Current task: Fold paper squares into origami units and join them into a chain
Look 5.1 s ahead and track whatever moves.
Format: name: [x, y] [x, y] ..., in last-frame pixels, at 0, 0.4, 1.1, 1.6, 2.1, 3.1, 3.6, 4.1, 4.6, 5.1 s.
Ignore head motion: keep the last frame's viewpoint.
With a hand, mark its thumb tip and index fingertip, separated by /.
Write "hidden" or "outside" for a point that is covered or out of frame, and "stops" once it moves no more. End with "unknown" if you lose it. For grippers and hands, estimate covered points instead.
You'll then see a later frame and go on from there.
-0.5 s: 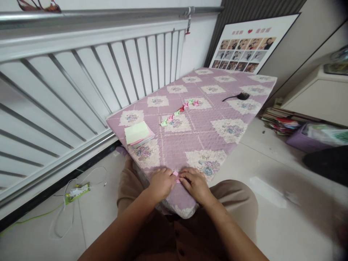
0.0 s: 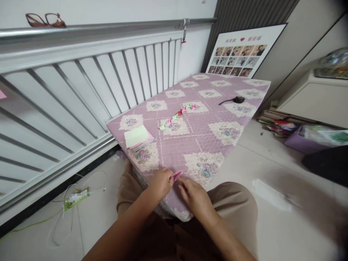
pink folded origami paper: [177, 175] [174, 175] [172, 182] [171, 195] [174, 201] [171, 198] [170, 192] [169, 190] [168, 190] [167, 194]
left hand: [172, 177]/[172, 180] [169, 179]/[170, 182] [165, 185]/[170, 179] [167, 195]/[170, 204] [172, 205]/[169, 204] [166, 198]/[165, 198] [166, 198]/[169, 196] [165, 196]/[168, 196] [162, 196]/[166, 198] [163, 197]/[162, 197]
right hand: [182, 185]/[177, 178] [179, 188]/[175, 185] [175, 189]/[174, 191] [174, 201]/[173, 206] [177, 209]/[175, 208] [174, 204]/[173, 203] [174, 199]/[170, 200] [172, 196]/[169, 199] [172, 196]/[167, 198] [176, 197]/[164, 192]

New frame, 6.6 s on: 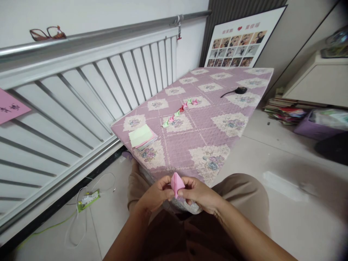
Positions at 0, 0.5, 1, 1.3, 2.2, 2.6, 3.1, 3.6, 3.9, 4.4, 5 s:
pink folded origami paper: [177, 184] [177, 189] [176, 188] [176, 186] [176, 189] [176, 188] [175, 184] [177, 184] [179, 184] [187, 171] [187, 172]
left hand: [177, 192]/[175, 187] [176, 195]/[178, 184] [174, 193]/[176, 184] [175, 193]/[174, 186] [172, 193]/[172, 193] [174, 193]/[172, 192] [173, 188]/[168, 171] [177, 187]/[181, 186] [179, 188]/[183, 190] [178, 178]/[180, 178] [194, 195]/[192, 178]
right hand: [177, 192]/[176, 190] [178, 203]/[174, 199] [176, 202]/[174, 197] [175, 199]/[174, 192] [182, 190]/[184, 194] [182, 187]/[184, 193] [179, 183]/[180, 182] [179, 180]/[179, 179] [178, 172]/[182, 181] [185, 164]/[188, 168] [187, 164]/[188, 164]

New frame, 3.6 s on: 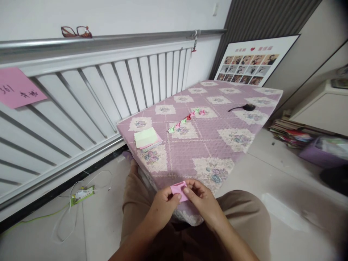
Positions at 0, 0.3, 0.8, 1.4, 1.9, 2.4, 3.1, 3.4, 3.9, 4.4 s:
pink folded origami paper: [180, 191] [181, 191] [189, 180] [188, 181] hidden hidden [190, 180] stops
left hand: [179, 195]/[183, 194] [181, 196]/[184, 198] [180, 185]/[182, 186] [194, 205]/[193, 188] [192, 199]/[193, 188] [190, 200]/[194, 191] [191, 202]/[195, 193] [191, 202]/[195, 193] [183, 179]/[187, 174] [184, 178]/[186, 179]
right hand: [183, 187]/[182, 186] [183, 180]/[185, 189] [188, 172]/[190, 177] [190, 172]/[190, 172] [177, 168]/[179, 157] [177, 168]/[179, 157] [185, 162]/[182, 156] [196, 174]/[194, 173] [193, 181]/[192, 175] [194, 182]/[193, 180]

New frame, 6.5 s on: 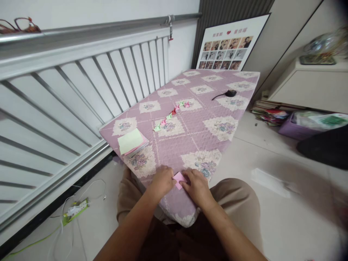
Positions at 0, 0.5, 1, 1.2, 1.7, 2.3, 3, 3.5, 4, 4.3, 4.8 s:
pink folded origami paper: [179, 180] [179, 180] [173, 186] [172, 187] [171, 185] [171, 185] [173, 185] [171, 185] stops
left hand: [175, 181]/[173, 178] [174, 182]/[176, 181] [168, 186]/[167, 188] [167, 190]/[167, 192] [165, 188]/[165, 191] [166, 184]/[163, 189] [172, 189]/[171, 189] [164, 197]/[168, 189] [163, 195]/[167, 189] [166, 187]/[166, 189] [166, 187]/[166, 184]
right hand: [183, 181]/[183, 175] [182, 181]/[180, 176] [176, 184]/[176, 186] [176, 188]/[175, 188] [174, 185]/[178, 187] [174, 183]/[179, 187] [176, 185]/[173, 182] [172, 197]/[171, 188] [179, 195]/[173, 187] [174, 184]/[173, 179] [175, 185]/[172, 182]

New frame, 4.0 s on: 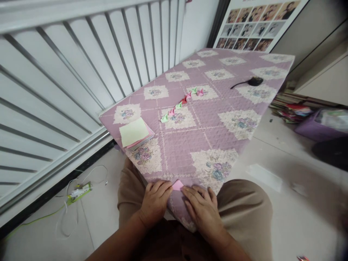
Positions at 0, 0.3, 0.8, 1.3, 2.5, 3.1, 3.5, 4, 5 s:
pink folded origami paper: [178, 186] [178, 185] [177, 185] [178, 186] [179, 193] [178, 201] [178, 201] [177, 200] [179, 221]
left hand: [168, 195]/[174, 189] [173, 188]/[173, 189] [172, 187]/[173, 184] [171, 190]/[173, 191] [174, 194]/[175, 183] [171, 197]/[174, 187] [174, 197]/[177, 192] [175, 201]/[175, 201] [176, 220]/[171, 213]
right hand: [188, 198]/[181, 188] [182, 186]/[181, 180] [184, 186]/[180, 183] [185, 191]/[181, 188] [185, 197]/[184, 197] [183, 209]/[182, 203] [185, 208]/[182, 208] [182, 208]/[184, 214] [181, 216]/[180, 216]

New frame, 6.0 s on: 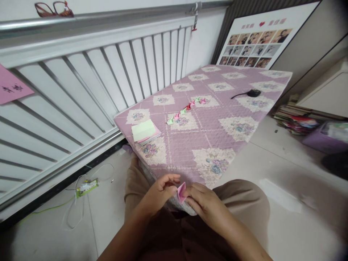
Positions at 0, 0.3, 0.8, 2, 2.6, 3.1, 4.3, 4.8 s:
pink folded origami paper: [182, 192] [182, 194] [181, 189] [182, 182] [184, 181] stops
left hand: [179, 188]/[181, 179] [181, 197]/[180, 195] [181, 189]/[179, 183] [176, 183]/[177, 179] [180, 178]/[181, 179] [183, 179]/[182, 178] [181, 183]/[182, 184] [183, 191]/[188, 184]
right hand: [184, 198]/[178, 198] [185, 197]/[184, 201] [184, 187]/[189, 191] [181, 175]/[182, 179] [186, 175]/[183, 176] [190, 177]/[185, 175] [192, 181]/[186, 182] [195, 189]/[186, 182]

